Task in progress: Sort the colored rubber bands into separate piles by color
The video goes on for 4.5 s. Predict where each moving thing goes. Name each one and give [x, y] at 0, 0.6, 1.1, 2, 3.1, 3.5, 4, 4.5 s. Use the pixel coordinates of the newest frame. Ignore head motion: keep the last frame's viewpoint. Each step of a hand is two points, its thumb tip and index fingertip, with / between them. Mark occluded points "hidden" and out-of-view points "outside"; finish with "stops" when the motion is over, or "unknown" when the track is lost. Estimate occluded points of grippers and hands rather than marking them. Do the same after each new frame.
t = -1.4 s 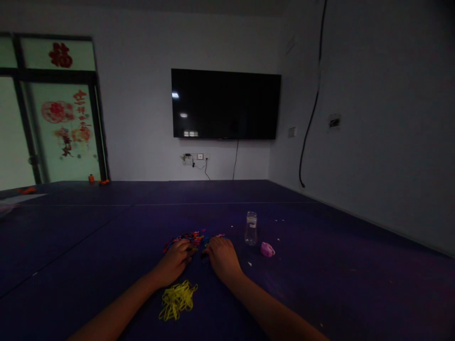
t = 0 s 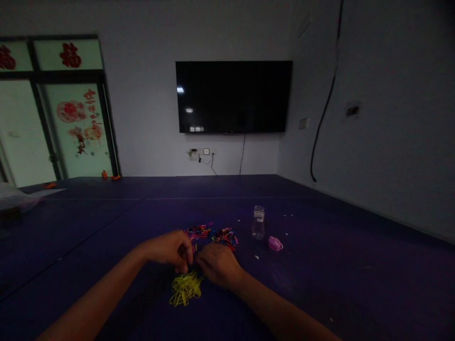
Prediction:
yellow rubber band: hidden hidden [197, 251] [195, 259] [195, 263] hidden hidden hidden
left hand: [187, 275]/[192, 270] [187, 251]/[195, 253] [196, 251]/[201, 252] [185, 261]/[190, 263] [180, 251]/[181, 257] [182, 228]/[184, 233] [183, 237]/[185, 239] [182, 239]/[187, 241]
right hand: [199, 261]/[198, 263] [204, 251]/[204, 257] [216, 238]/[217, 244] [214, 242]/[213, 245] [200, 264]/[192, 264] [210, 248]/[199, 244] [223, 242]/[215, 240] [220, 244]/[213, 242]

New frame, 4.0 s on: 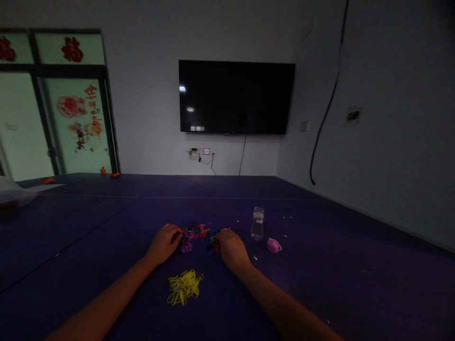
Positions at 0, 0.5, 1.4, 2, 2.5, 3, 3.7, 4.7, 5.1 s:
left hand: [182, 237]/[183, 238] [181, 239]/[185, 241] [180, 236]/[187, 231] [183, 240]/[189, 237] [186, 244]/[193, 243] [186, 244]/[193, 245] [186, 244]/[194, 244] stops

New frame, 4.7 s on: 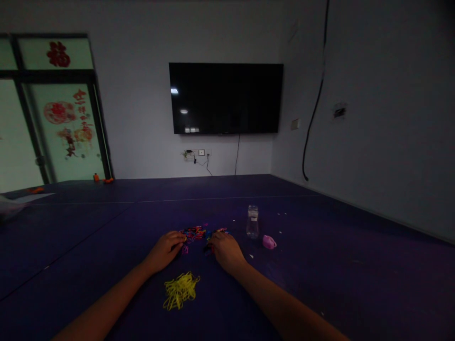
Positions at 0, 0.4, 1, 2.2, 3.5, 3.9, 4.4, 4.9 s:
yellow rubber band: [184, 238] [186, 236] [180, 230] hidden hidden hidden hidden hidden
left hand: [183, 245]/[189, 242] [182, 247]/[191, 242] [179, 237]/[184, 235] [169, 252]/[166, 255] [199, 245]/[204, 235] [196, 242]/[201, 237] [202, 244]/[205, 234] [198, 241]/[198, 247]

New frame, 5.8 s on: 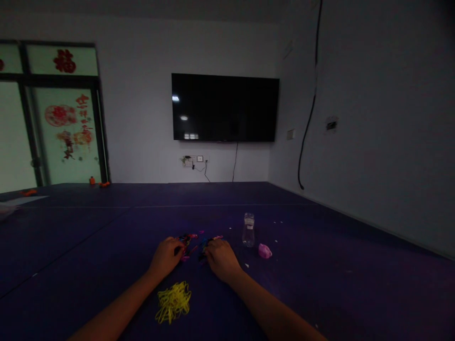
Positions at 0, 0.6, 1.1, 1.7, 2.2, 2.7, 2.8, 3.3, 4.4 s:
yellow rubber band: hidden hidden hidden hidden [186, 250] [186, 245] [186, 253] [176, 281] hidden
left hand: [182, 250]/[186, 251] [183, 249]/[189, 248] [187, 252]/[195, 245] [188, 252]/[194, 246] [187, 249]/[194, 247] [183, 242]/[189, 247] [183, 249]/[187, 258] [179, 264]/[180, 282] [181, 251]/[188, 251]

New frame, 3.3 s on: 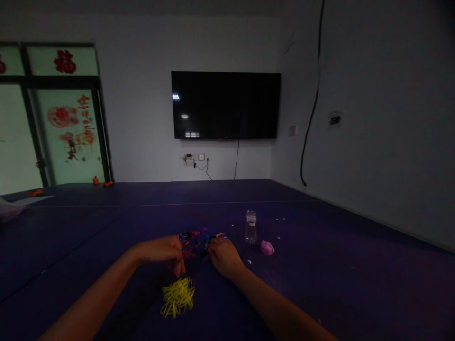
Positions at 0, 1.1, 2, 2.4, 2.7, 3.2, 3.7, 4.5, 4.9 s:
left hand: [182, 261]/[184, 278] [185, 248]/[191, 249] [183, 248]/[190, 246] [182, 248]/[191, 244] [182, 244]/[189, 242] [197, 257]/[189, 270] [188, 244]/[186, 251] [184, 248]/[189, 248] [189, 252]/[192, 252]
right hand: [211, 250]/[210, 254] [211, 251]/[209, 254] [211, 251]/[209, 254] [211, 251]/[210, 254] [211, 250]/[210, 254] [218, 247]/[211, 242] [212, 251]/[204, 249] [211, 250]/[204, 243] [218, 243]/[212, 235]

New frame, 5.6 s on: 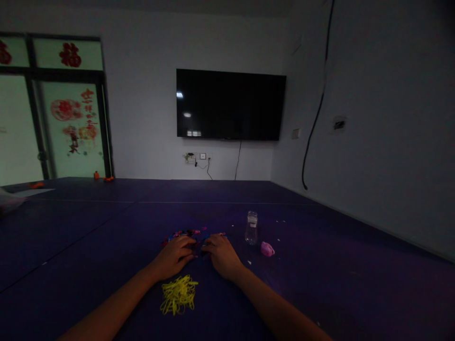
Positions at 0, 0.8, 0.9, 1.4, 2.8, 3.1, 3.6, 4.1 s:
left hand: [192, 257]/[196, 259] [193, 259]/[195, 260] [193, 259]/[195, 261] [192, 257]/[194, 257] [190, 248]/[194, 247] [189, 250]/[189, 254] [176, 277]/[177, 280] [196, 253]/[203, 249]
right hand: [211, 254]/[200, 251] [209, 256]/[200, 253] [210, 257]/[201, 252] [212, 252]/[202, 240] [203, 260]/[191, 252] [220, 244]/[212, 245] [216, 250]/[206, 244] [211, 253]/[202, 247]

